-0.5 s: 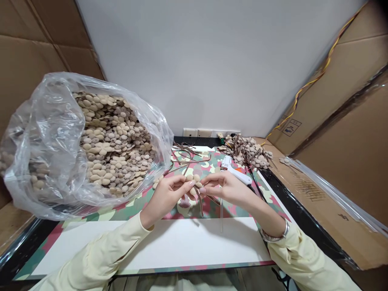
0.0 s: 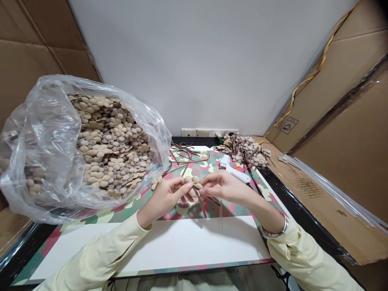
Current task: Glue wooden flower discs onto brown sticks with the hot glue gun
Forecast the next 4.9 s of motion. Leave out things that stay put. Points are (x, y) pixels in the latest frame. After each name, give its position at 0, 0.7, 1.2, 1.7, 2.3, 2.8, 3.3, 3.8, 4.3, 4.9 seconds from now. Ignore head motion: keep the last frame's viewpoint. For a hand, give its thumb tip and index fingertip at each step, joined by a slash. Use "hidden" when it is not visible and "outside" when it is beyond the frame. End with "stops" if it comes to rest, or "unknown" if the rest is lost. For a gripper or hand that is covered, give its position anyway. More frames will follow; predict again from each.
wooden flower sprig on brown stick: (195, 185) (191, 181) (191, 180) (195, 175) (191, 184) (195, 177) (260, 135) hidden hidden hidden
left hand: (192, 184)/(196, 192) (188, 185)/(190, 186) (188, 184)/(189, 187) (191, 181)/(193, 181) (189, 179)/(196, 178) (199, 193)/(201, 184) (199, 197)/(198, 206) (190, 187)/(184, 199) (130, 156)/(133, 158) (146, 173)/(151, 167)
right hand: (200, 192)/(200, 194) (197, 193)/(197, 197) (198, 189)/(195, 189) (203, 179)/(202, 183) (197, 178)/(194, 181) (200, 175)/(197, 177) (261, 132)/(262, 131) (264, 132)/(262, 131) (240, 161)/(241, 167) (237, 181)/(230, 168)

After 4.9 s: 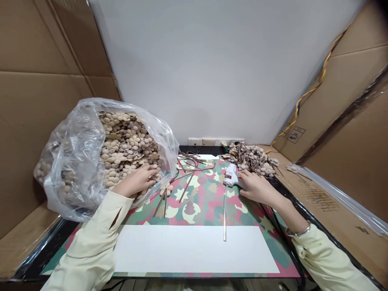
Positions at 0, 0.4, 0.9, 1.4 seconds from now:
white hot glue gun: (233, 176) (230, 174) (229, 182) (223, 186)
left hand: (156, 179)/(160, 173) (153, 166)/(157, 165) (186, 180)/(188, 188) (188, 184)/(193, 187)
right hand: (243, 189)/(236, 176) (241, 183)/(237, 179) (229, 197)/(227, 199) (224, 200)/(228, 207)

